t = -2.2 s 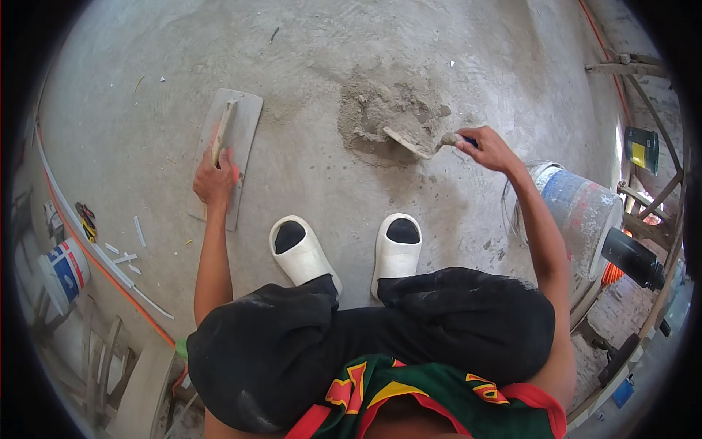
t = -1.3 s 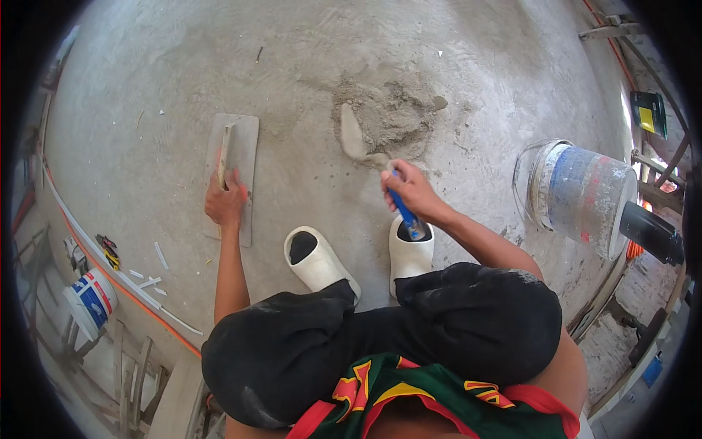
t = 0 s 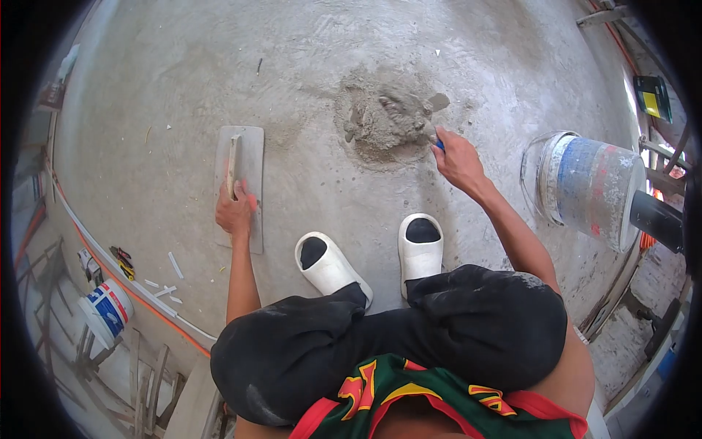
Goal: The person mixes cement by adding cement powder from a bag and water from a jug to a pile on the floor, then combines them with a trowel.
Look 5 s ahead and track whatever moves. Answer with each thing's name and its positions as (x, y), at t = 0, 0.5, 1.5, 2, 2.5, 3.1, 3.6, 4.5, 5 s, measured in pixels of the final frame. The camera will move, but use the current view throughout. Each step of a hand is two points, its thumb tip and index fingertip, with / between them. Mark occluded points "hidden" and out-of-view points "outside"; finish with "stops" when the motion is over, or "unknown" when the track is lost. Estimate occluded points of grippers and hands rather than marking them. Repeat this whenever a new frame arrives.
blue-handled pointed trowel: (423, 127) (422, 126) (394, 74) (424, 127) (407, 150) (349, 171) (432, 142) (412, 123) (445, 108)
right hand: (438, 147)/(439, 132) (444, 155)/(434, 127) (427, 89)/(410, 78) (447, 149)/(437, 127) (408, 158)/(417, 165) (349, 171)/(353, 181) (445, 146)/(449, 157) (439, 146)/(424, 126) (461, 132)/(455, 114)

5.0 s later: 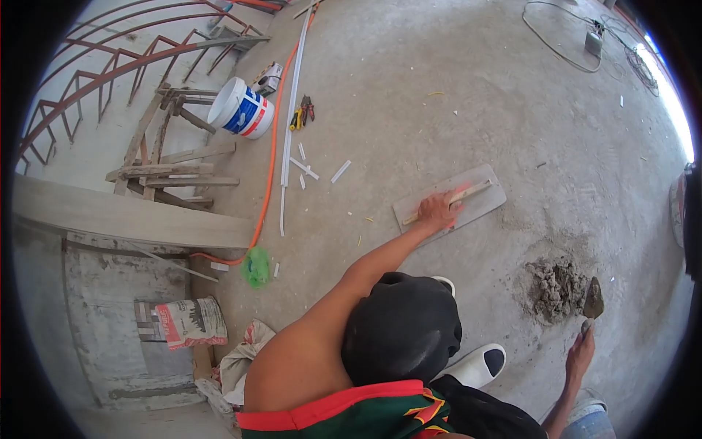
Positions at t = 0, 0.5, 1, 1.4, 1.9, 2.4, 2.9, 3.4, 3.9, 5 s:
blue-handled pointed trowel: (590, 314) (572, 314) (583, 327) (591, 316) (566, 304) (560, 318) (560, 330) (569, 331) (551, 331) (552, 325)
right hand: (581, 336)/(589, 323) (559, 335)/(572, 323) (576, 346)/(585, 335) (593, 324)/(593, 326) (555, 338)/(569, 317) (549, 349)/(561, 329) (546, 354)/(562, 339) (557, 352)/(572, 339) (544, 347)/(559, 336) (541, 351)/(548, 345)

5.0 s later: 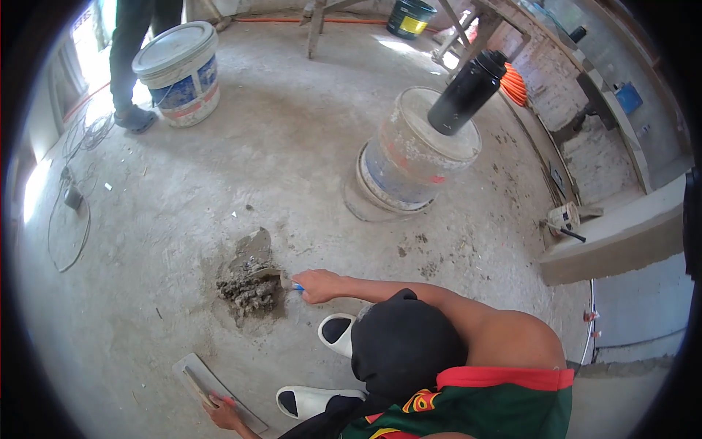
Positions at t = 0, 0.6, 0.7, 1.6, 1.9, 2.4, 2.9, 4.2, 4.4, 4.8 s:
blue-handled pointed trowel: (285, 281) (313, 265) (310, 271) stops
small white bucket with red stains: (563, 218) (563, 218) (563, 218) (563, 218) (563, 218) (563, 218) (563, 218) (569, 201) (566, 190) (558, 201)
left hand: (210, 396)/(204, 402) (209, 396)/(201, 401) (210, 396)/(202, 401) (228, 399)/(208, 395) (221, 436)/(219, 426) outside/(426, 426) (664, 213)/(655, 216) (649, 314)/(646, 326) (640, 337)/(637, 346) (630, 380)/(626, 386)
right hand: (306, 293)/(300, 284) (322, 270)/(329, 272) (318, 274)/(325, 280) (312, 279)/(314, 269) (408, 310)/(404, 301) (611, 325)/(602, 329) (622, 236)/(616, 238) (584, 206)/(582, 204) (588, 197)/(586, 193) (590, 205)/(590, 199)

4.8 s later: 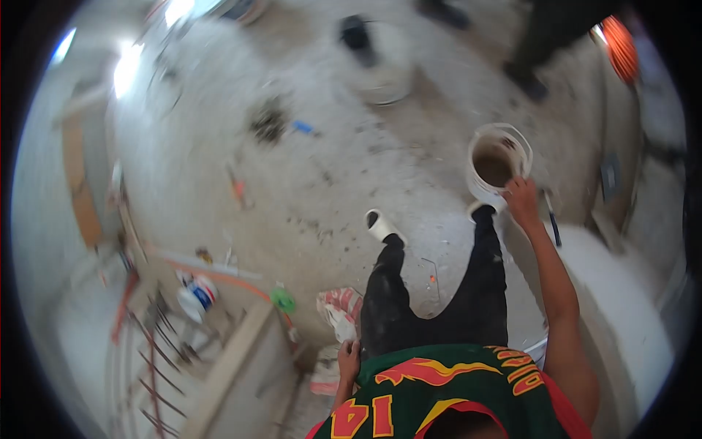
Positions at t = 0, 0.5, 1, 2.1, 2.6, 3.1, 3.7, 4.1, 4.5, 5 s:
blue-handled pointed trowel: (293, 124) (293, 124) (293, 124) (293, 124) (293, 124) (293, 124) (293, 124) (293, 124) (293, 124) (274, 106)
small white bucket with red stains: (497, 167) (322, 171) (265, 146) (264, 142) (262, 142) (260, 139) (306, 127) (364, 139) (305, 149) (305, 149)
left hand: (357, 342)/(359, 343) (326, 342)/(330, 339) (271, 315)/(271, 312) (239, 307)/(240, 305) (239, 307)/(241, 306) (237, 305)/(237, 304) (219, 222)/(219, 220) (233, 177)/(228, 175) (235, 186)/(232, 185) (236, 189)/(232, 189)
right hand: (503, 196)/(507, 190) (316, 193)/(318, 186) (259, 157)/(261, 154) (251, 149)/(254, 143) (248, 149)/(253, 141) (249, 146)/(252, 139) (304, 144)/(302, 141) (363, 167)/(362, 161) (291, 134)/(293, 124) (278, 111)/(282, 105)

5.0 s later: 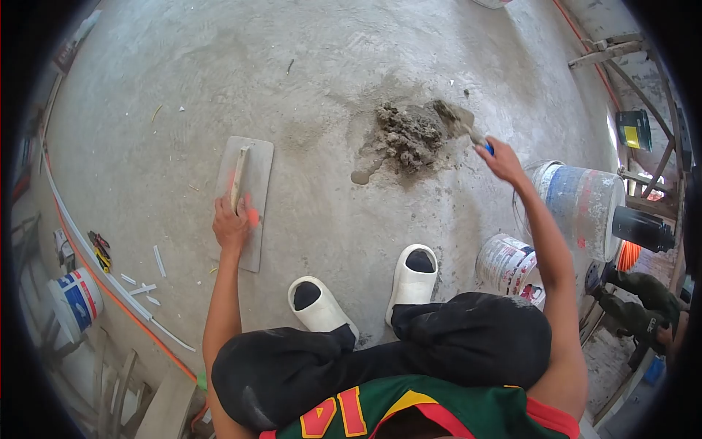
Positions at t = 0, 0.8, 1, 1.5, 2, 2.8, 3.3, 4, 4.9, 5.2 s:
blue-handled pointed trowel: (473, 132) (430, 127) (434, 151) (434, 171) (439, 186) (424, 170) (454, 134) (431, 174) (443, 191) (443, 191)
right hand: (479, 149)/(486, 145) (443, 145)/(445, 132) (444, 179)/(447, 166) (437, 195)/(444, 185) (446, 198)/(445, 209) (424, 201)/(432, 187) (456, 154)/(462, 147) (436, 189)/(429, 178) (539, 270)/(553, 264) (508, 302)/(518, 299)

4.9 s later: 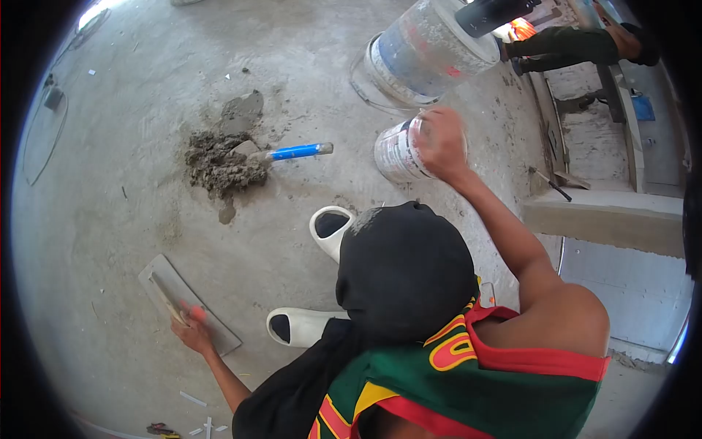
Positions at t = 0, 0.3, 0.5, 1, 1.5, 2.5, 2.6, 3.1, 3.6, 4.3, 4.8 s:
blue-handled pointed trowel: (269, 155) (269, 155) (269, 155) (269, 155) (269, 155) (269, 155) (269, 155) (269, 155) (269, 155) (269, 155) (305, 173)
small white bucket with red stains: (408, 151) (419, 146) (410, 149) (394, 198) (335, 213) (335, 225) (331, 221) (328, 218) (363, 161) (443, 153) (446, 168)
left hand: (182, 311)/(174, 313) (181, 311)/(172, 310) (182, 313)/(174, 312) (186, 322)/(173, 321) (190, 327)/(179, 327) (198, 331)/(187, 330) (196, 330)/(185, 329) (198, 332)/(187, 331) stops
right hand: (414, 134)/(421, 116) (435, 180)/(440, 169) (443, 169)/(445, 161) (452, 190)/(472, 163) (369, 188)/(384, 154) (348, 207)/(372, 159) (339, 204)/(366, 156) (329, 204)/(356, 157) (439, 158)/(450, 131) (462, 168)/(469, 166) (330, 177)/(321, 161)

